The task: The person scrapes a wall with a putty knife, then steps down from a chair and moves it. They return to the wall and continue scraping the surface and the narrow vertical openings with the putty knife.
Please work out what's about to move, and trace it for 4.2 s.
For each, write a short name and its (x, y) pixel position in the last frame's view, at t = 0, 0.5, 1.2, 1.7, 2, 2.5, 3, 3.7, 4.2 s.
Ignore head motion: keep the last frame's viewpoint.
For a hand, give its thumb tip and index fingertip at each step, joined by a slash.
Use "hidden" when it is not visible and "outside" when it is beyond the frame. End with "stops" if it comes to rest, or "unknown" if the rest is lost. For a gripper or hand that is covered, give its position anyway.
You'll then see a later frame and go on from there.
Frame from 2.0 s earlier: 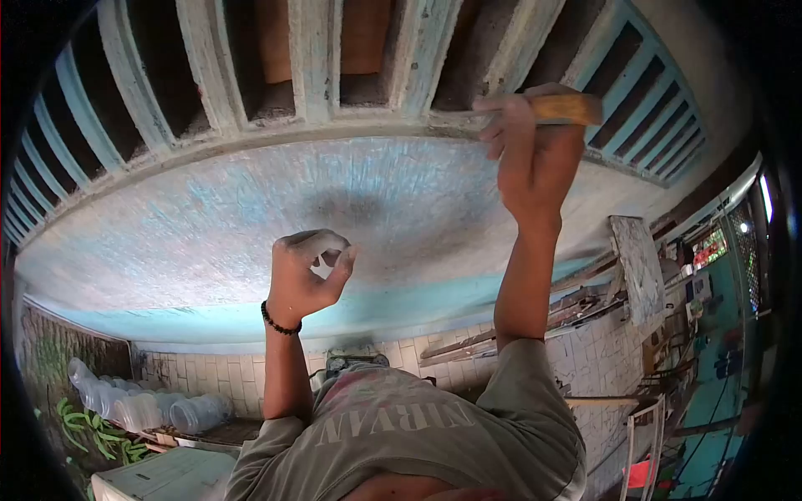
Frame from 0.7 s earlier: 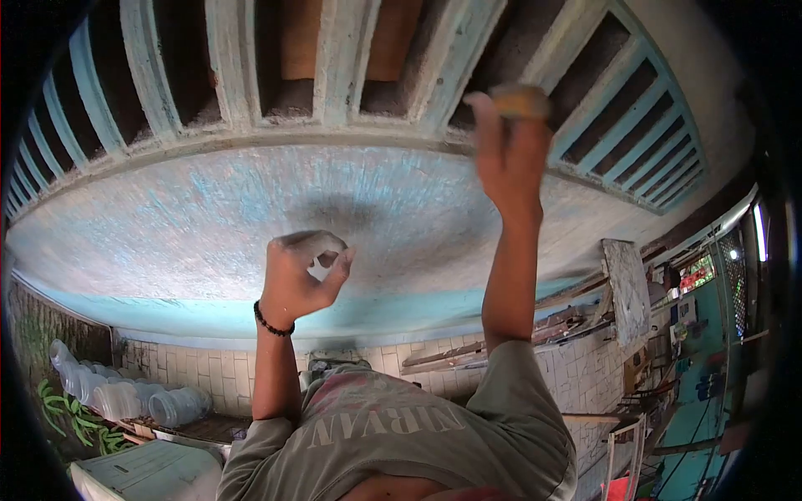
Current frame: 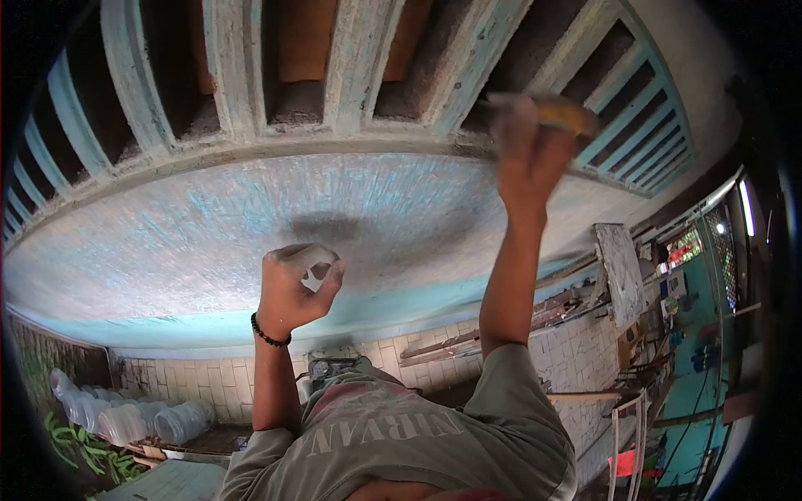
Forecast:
putty knife with wooden handle: (536, 110) (560, 149) (573, 176) (567, 201) (543, 198) (528, 180) (552, 179) (551, 167) (539, 159)
left hand: (341, 263)/(332, 269) (345, 265)/(333, 270) (337, 287)/(327, 294) (363, 292)/(354, 300) (359, 292)/(352, 298) (362, 293)/(350, 303) (367, 268)/(359, 275) (347, 212)/(334, 232) (340, 214)/(329, 234)
right hand: (515, 100)/(513, 101) (571, 142)/(565, 135) (575, 170)/(586, 170) (550, 186)/(546, 174) (524, 185)/(533, 176) (523, 176)/(533, 169) (535, 171)/(521, 161) (550, 163)/(552, 150) (549, 155)/(549, 129)

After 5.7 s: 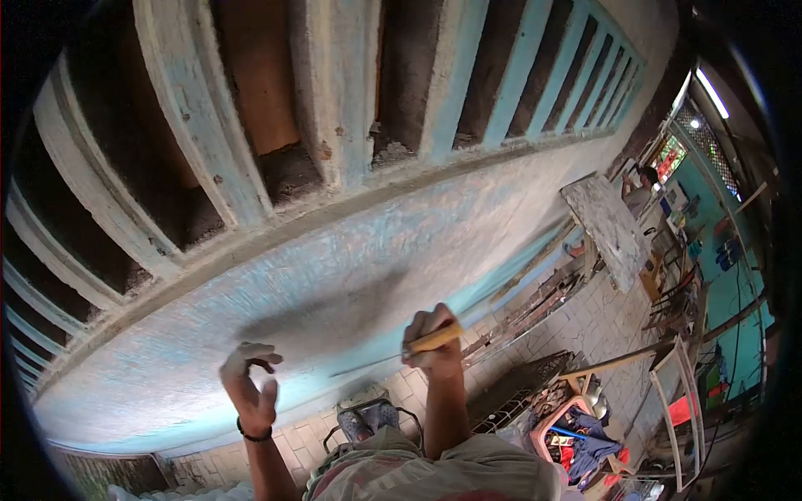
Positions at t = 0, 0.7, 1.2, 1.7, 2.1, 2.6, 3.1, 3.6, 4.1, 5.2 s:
putty knife with wooden handle: (414, 346) (391, 387) (393, 394) (401, 405) (429, 430) (425, 434) (416, 442) (406, 448) (364, 472) hidden
left hand: (278, 374)/(270, 353) (379, 383)/(356, 385) (377, 369)/(373, 367) (401, 360)/(400, 359) (429, 326)/(424, 326) (400, 341)/(386, 338) (399, 349)/(404, 336) (383, 383)/(389, 375) (302, 418)/(306, 410) (340, 459)/(345, 455)
right hand: (405, 360)/(428, 336) (398, 394)/(403, 385) (399, 402)/(402, 394) (401, 413)/(407, 412) (421, 426)/(418, 433) (423, 434)/(428, 433) (411, 445)/(427, 437) (404, 451)/(419, 447) (357, 472)/(369, 478) (362, 477)/(375, 482)

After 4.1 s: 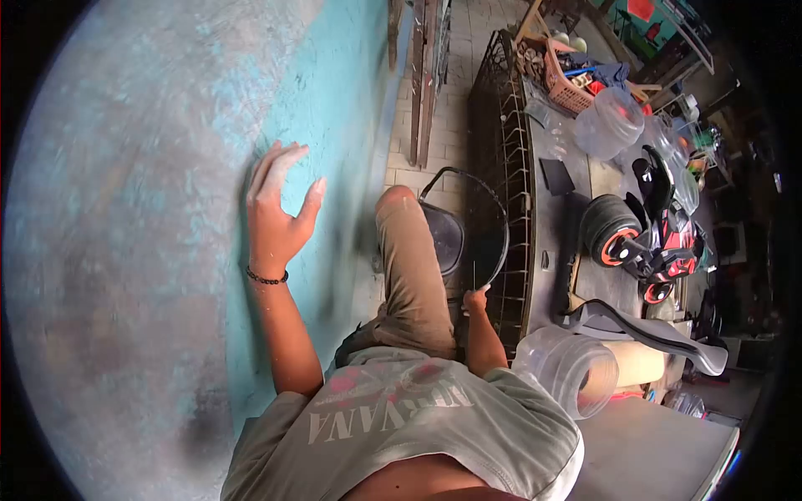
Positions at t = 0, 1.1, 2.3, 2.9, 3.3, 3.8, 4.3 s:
putty knife with wooden handle: (475, 283) hidden (497, 212) (495, 178) (471, 149) (424, 101) (416, 93)
black metal-framed chair: (436, 238) (432, 238) (423, 200) (424, 177) (411, 174) stops
left hand: (318, 179)/(305, 150) (450, 241)/(447, 229) (434, 176)/(424, 170) (424, 152)/(417, 150) (426, 137)/(419, 129) (398, 100)/(391, 78) (343, 60)/(332, 38)
right hand: (470, 289)/(486, 283) (482, 282)/(498, 274) (486, 218)/(491, 206) (487, 185)/(494, 173) (461, 151)/(458, 148) (412, 101)/(397, 97) (386, 115)/(383, 105)

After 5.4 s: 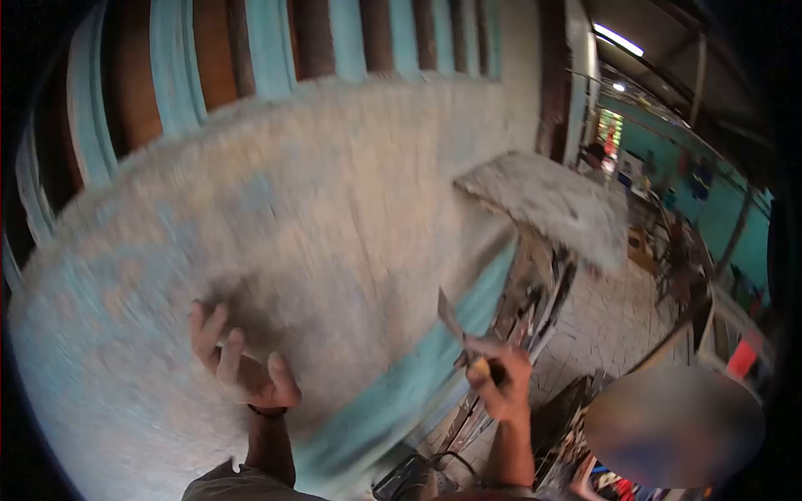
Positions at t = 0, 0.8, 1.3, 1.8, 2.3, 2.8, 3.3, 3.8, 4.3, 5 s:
putty knife with wooden handle: (464, 343) (300, 204) (185, 190) (158, 223) (148, 216) (144, 209) (152, 221) (143, 202) (131, 176) (138, 201)
left hand: (272, 356)/(232, 325) (135, 308)/(96, 271) (180, 314)/(135, 277) (156, 294)/(123, 279) (133, 211)/(179, 232) (128, 194)/(173, 216) (133, 201)/(172, 232) (122, 180)/(158, 218) (119, 165)/(146, 207) (122, 176)/(150, 218)
right hand: (471, 367)/(467, 341) (302, 241)/(313, 196) (174, 222)/(189, 182) (162, 231)/(163, 224) (143, 224)/(145, 219) (142, 212)/(144, 204) (158, 239)/(155, 230) (147, 228)/(144, 217) (129, 196)/(128, 186) (139, 215)/(137, 203)

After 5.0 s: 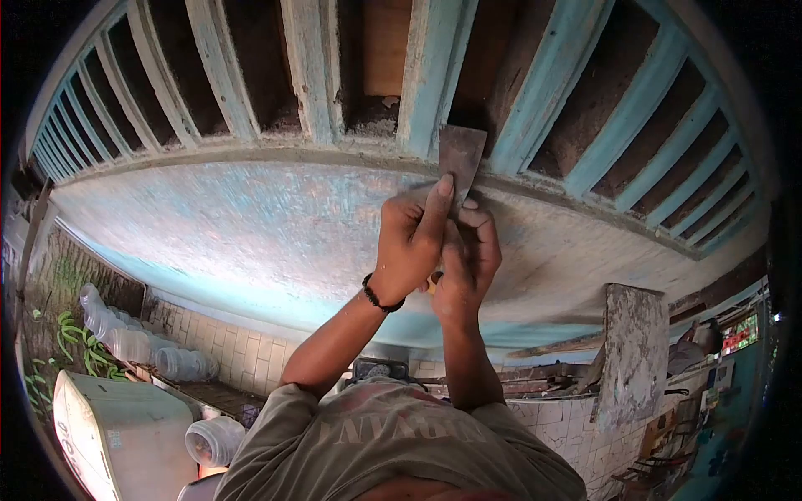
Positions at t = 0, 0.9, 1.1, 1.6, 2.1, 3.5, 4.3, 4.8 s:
putty knife with wooden handle: (452, 210) (459, 197) (463, 184) (466, 178) (464, 179) (454, 189) (455, 186) (459, 180)
left hand: (449, 180)/(452, 224) (451, 168)/(452, 213) (455, 155)/(455, 203) (458, 150)/(459, 205) (457, 149)/(459, 203) (512, 266)/(511, 231) (504, 232)/(490, 201) (520, 220)/(496, 191)
right hand: (449, 226)/(449, 208) (454, 217)/(453, 204) (460, 198)/(464, 186) (465, 192)/(468, 180) (460, 194)/(463, 186) (441, 235)/(455, 213) (459, 226)/(455, 210) (463, 219)/(456, 214)

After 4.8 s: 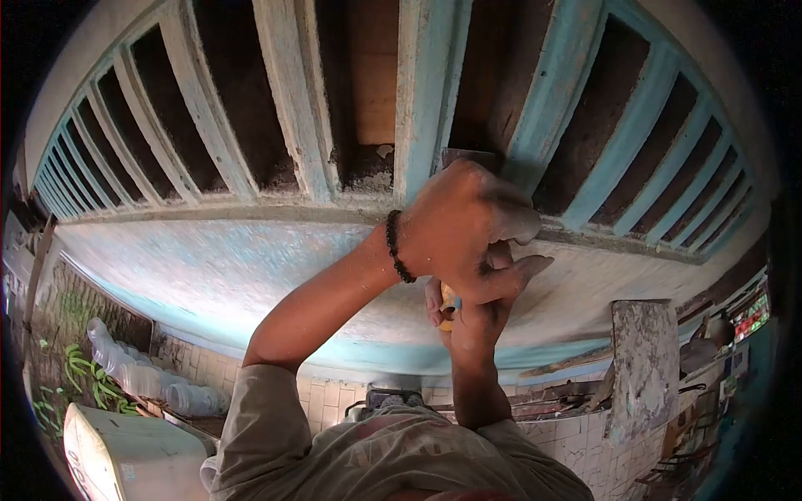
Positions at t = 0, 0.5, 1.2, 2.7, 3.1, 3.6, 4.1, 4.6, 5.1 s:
putty knife with wooden handle: (457, 232) (457, 238) (465, 231) (466, 214) (470, 218) (473, 212) (480, 187) (480, 184) (497, 153)
left hand: (518, 270)/(493, 243) (530, 262)/(496, 240) (538, 251)/(504, 228) (542, 237)/(500, 208) (553, 232)/(508, 210) (559, 227)/(521, 199) (583, 192)/(535, 174) (580, 195)/(532, 175) (611, 148)/(556, 133)
right hand: (462, 271)/(456, 266) (467, 266)/(467, 236) (469, 278)/(457, 256) (470, 266)/(452, 257) (477, 264)/(460, 263) (484, 256)/(462, 269) (492, 236)/(471, 238) (489, 231)/(473, 229) (513, 207)/(490, 205)

